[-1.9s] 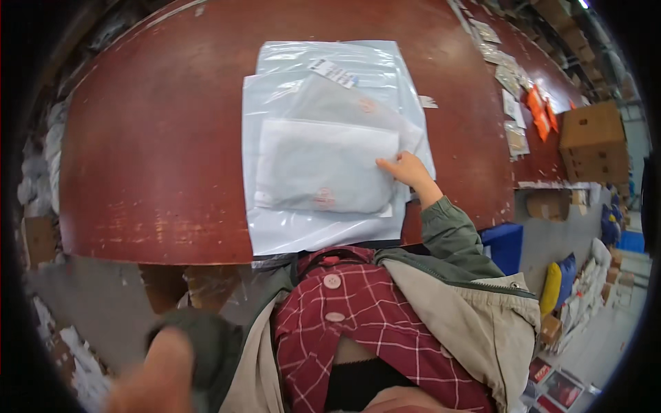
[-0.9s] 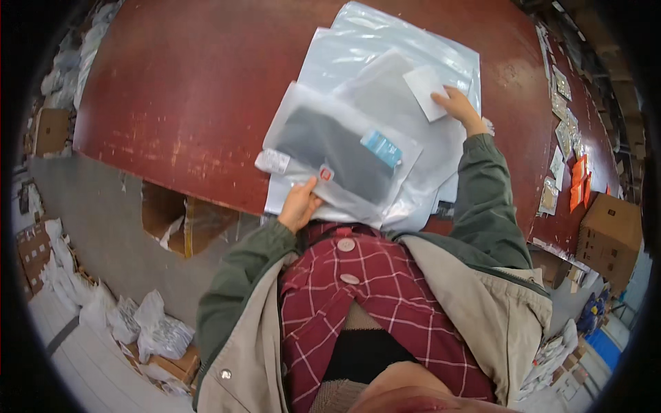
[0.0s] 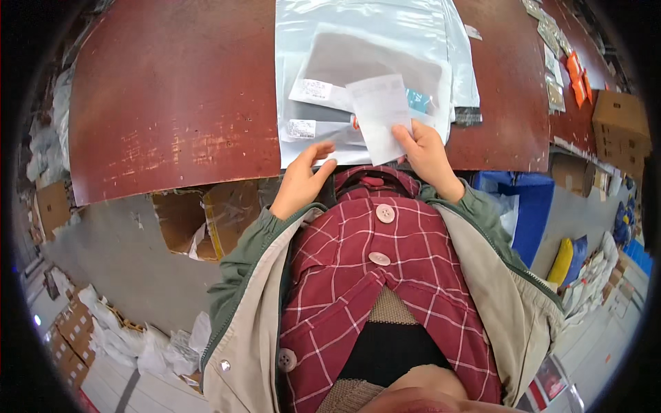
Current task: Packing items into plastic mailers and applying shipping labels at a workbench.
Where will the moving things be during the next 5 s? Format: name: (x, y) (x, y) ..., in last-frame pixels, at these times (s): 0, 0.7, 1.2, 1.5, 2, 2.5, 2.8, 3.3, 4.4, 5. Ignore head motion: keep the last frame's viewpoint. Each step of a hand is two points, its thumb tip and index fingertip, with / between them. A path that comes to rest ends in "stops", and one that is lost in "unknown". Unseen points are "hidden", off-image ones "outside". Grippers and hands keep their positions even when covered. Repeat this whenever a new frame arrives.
dark gray garment in frosted bag: (333, 117) (333, 117) (333, 117) (333, 117) (333, 117) (338, 124) (338, 121) (333, 126) (527, 160) (380, 250)
taupe garment in frosted bag: (372, 66) (372, 66) (372, 66) (366, 74) (366, 75) (370, 75) (371, 75) (359, 89) (567, 153) (390, 217)
white shipping label: (381, 118) (358, 151) (341, 140) (237, 131) (238, 137) stops
left hand: (335, 161)/(333, 148) (352, 171)/(352, 158) (329, 160)/(326, 151) (239, 148)/(232, 140) (284, 126)/(273, 111) (300, 119)/(284, 108) (301, 119)/(288, 109) (290, 109)/(293, 112) (344, 157)/(357, 142) (338, 159)/(351, 146)
right hand: (396, 127)/(391, 135) (399, 115)/(391, 91) (377, 123)/(378, 94) (382, 109)/(383, 85) (377, 116)/(377, 86) (377, 117)/(378, 88) (378, 116)/(377, 89) (383, 127)/(369, 110) (475, 115)/(468, 100) (406, 219)/(394, 209)

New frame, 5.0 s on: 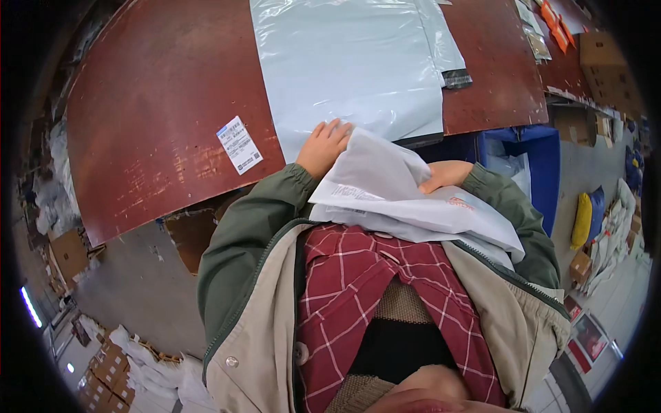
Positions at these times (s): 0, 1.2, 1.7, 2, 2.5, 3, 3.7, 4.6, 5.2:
dark gray garment in frosted bag: (398, 224) (401, 226) (395, 176) (378, 154) (363, 154) hidden hidden hidden hidden
taupe garment in frosted bag: (403, 193) (409, 193) (395, 149) (391, 139) (365, 138) hidden hidden hidden hidden
pale gray plastic mailer: (351, 68) (355, 67) (353, 47) (351, 26) (345, 46) (323, 53) (333, 68) (337, 69) (317, 56)
left hand: (341, 148)/(350, 132) (342, 138)/(350, 125) (322, 92)/(331, 84) (346, 77)/(357, 63) (294, 136)/(290, 124) (261, 153)/(255, 147) (408, 133)/(409, 126) (252, 215)/(249, 202) (254, 142)/(260, 143)
right hand: (419, 192)/(405, 186) (421, 203)/(403, 194) (410, 138)/(403, 137) (405, 103)/(402, 108) (397, 115)/(390, 110) (373, 97)/(371, 89) (416, 139)/(416, 137) (432, 87)/(423, 68) (412, 70)/(416, 84)

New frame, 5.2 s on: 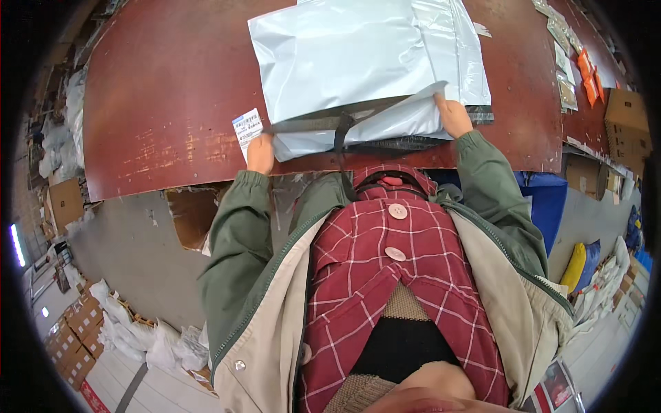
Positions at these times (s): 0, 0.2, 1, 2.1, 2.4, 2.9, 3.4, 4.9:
white shipping label: (249, 132) (249, 132) (249, 132) (249, 132) (244, 128) (277, 112) (314, 106) (345, 98)
pale gray plastic mailer: (346, 67) (343, 71) (348, 82) (338, 84) (343, 80) (343, 80) (343, 80) (381, 81)
left hand: (267, 136)/(273, 137) (269, 141)/(271, 138) (288, 121)/(284, 115) (282, 116)/(270, 123) (265, 127)/(243, 128) (289, 118)/(285, 117) (322, 114)/(311, 111) (314, 92)/(308, 68)
right hand: (438, 96)/(438, 109) (431, 94)/(435, 107) (360, 118)/(348, 117) (396, 115)/(403, 86) (400, 110)/(410, 84) (354, 140)/(348, 134) (352, 143)/(352, 141) (455, 84)/(445, 85)

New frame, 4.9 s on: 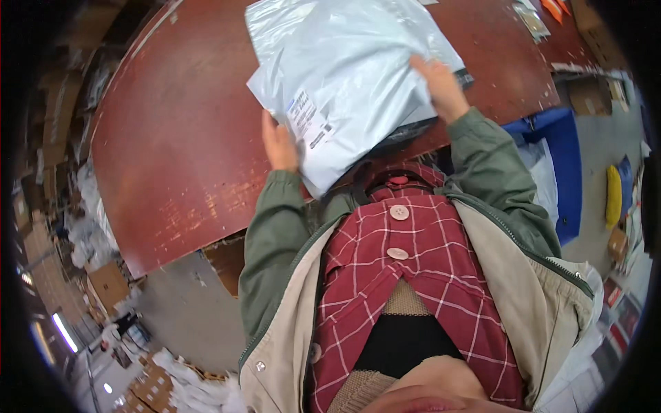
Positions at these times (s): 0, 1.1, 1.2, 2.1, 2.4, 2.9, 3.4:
left hand: (293, 122)/(280, 102) (362, 210)/(373, 195) (356, 225)/(363, 216) (361, 215)/(359, 218) (360, 224)/(362, 217) (359, 227)/(358, 221) (368, 222)/(366, 232)
right hand: (412, 60)/(405, 64) (399, 232)/(400, 225) (396, 239)/(397, 229) (379, 240)/(388, 207) (380, 239)/(384, 199) (376, 241)/(377, 191) (381, 238)/(373, 200)

